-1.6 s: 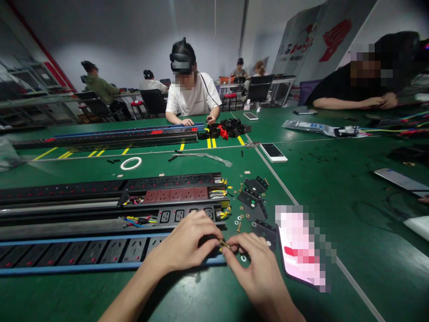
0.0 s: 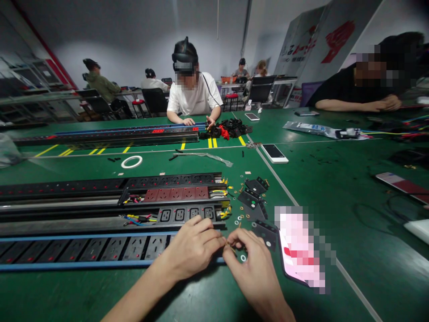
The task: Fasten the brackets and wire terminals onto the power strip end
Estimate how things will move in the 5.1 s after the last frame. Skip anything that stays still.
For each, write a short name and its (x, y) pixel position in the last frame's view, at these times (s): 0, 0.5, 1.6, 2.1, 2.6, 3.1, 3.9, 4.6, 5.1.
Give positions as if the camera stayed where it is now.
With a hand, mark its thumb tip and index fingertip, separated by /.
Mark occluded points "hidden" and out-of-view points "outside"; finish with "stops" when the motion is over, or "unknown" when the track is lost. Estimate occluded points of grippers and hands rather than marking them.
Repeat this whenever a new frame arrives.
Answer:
small brass nut: (234, 249) (236, 251) (224, 242) (224, 243) (230, 247) (229, 246) hidden hidden hidden
silver washer: hidden hidden hidden hidden hidden hidden (239, 218) (239, 218) (238, 227)
left hand: (222, 241)/(226, 242) (227, 248)/(228, 245) (221, 242)/(225, 241) (222, 245)/(224, 244) (228, 251)/(230, 248) (230, 251)/(232, 248) (224, 246)/(229, 244) stops
right hand: (230, 247)/(230, 252) (233, 252)/(228, 245) (224, 243)/(224, 234) (226, 247)/(228, 237) (230, 247)/(237, 248) (228, 243)/(248, 255) (255, 224)/(245, 220) (243, 228)/(241, 230) (247, 217)/(241, 222)

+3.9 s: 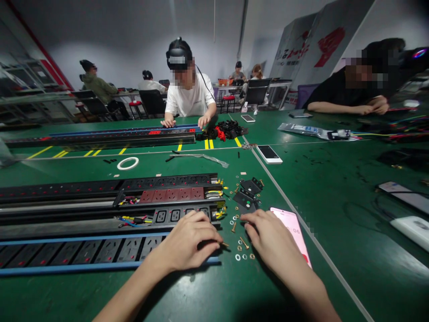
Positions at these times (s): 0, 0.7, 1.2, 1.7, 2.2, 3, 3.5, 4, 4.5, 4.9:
silver washer: (235, 218) (235, 218) (233, 227) (231, 237) (229, 248) (222, 244) hidden hidden hidden hidden
right hand: (249, 223)/(240, 220) (238, 228)/(237, 230) (242, 217)/(236, 222) (242, 224)/(237, 228) (229, 249)/(225, 240) (221, 244)/(227, 239) (220, 248)/(231, 239) (263, 247)/(255, 244) (262, 235)/(258, 234) (262, 221)/(256, 222)

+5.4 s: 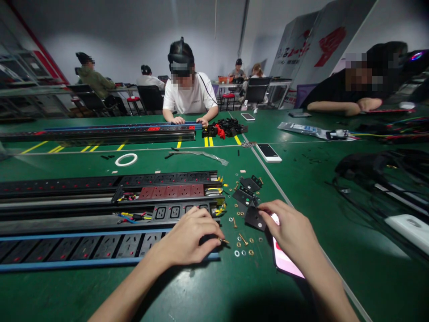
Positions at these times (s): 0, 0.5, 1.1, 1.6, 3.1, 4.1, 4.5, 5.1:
black metal mounting bracket: (255, 219) (249, 240) (235, 249) (231, 246) (229, 237) (231, 241) (230, 240) (221, 235)
left hand: (220, 242)/(225, 242) (220, 242)/(224, 241) (220, 241)/(224, 242) (219, 240)/(223, 241) (225, 256)/(227, 229) (221, 259)/(227, 223) (221, 256)/(227, 222) (224, 259)/(224, 223)
right hand: (262, 211)/(258, 211) (249, 239)/(248, 222) (231, 241)/(230, 238) (225, 246)/(224, 236) (224, 244)/(217, 234) (271, 239)/(263, 234) (235, 246)/(228, 235) (224, 237)/(217, 234)

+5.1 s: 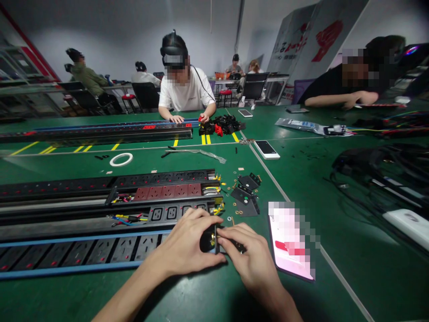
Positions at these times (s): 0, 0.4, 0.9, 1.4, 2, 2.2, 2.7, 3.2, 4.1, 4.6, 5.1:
silver washer: (236, 254) (236, 254) (236, 254) (236, 254) (236, 254) (236, 254) (236, 254) (235, 254) (233, 254) (231, 249) (228, 245)
right hand: (223, 238)/(215, 235) (226, 242)/(218, 243) (249, 232)/(243, 226) (263, 234)/(249, 232) (248, 236)/(236, 239) (244, 238)/(235, 244) (246, 237)/(239, 243) (228, 241)/(226, 243) (243, 261)/(232, 256) unknown

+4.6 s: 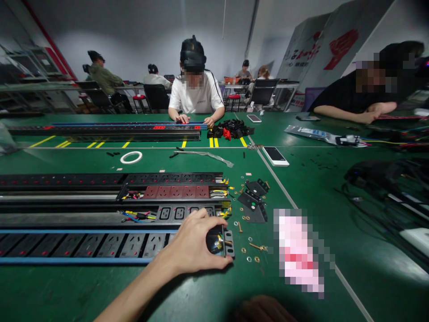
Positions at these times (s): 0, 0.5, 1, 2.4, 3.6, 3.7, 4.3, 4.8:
silver washer: (236, 254) (234, 249) (233, 243) hidden hidden hidden hidden hidden
small brass nut: (261, 248) (261, 248) (261, 248) (261, 248) (231, 243) stops

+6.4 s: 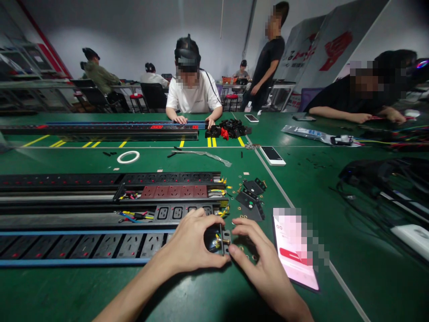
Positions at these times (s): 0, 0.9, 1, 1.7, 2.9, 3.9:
right hand: (233, 241)/(227, 239) (243, 240)/(225, 240) (243, 240)/(225, 240) (234, 240)/(224, 240) unknown

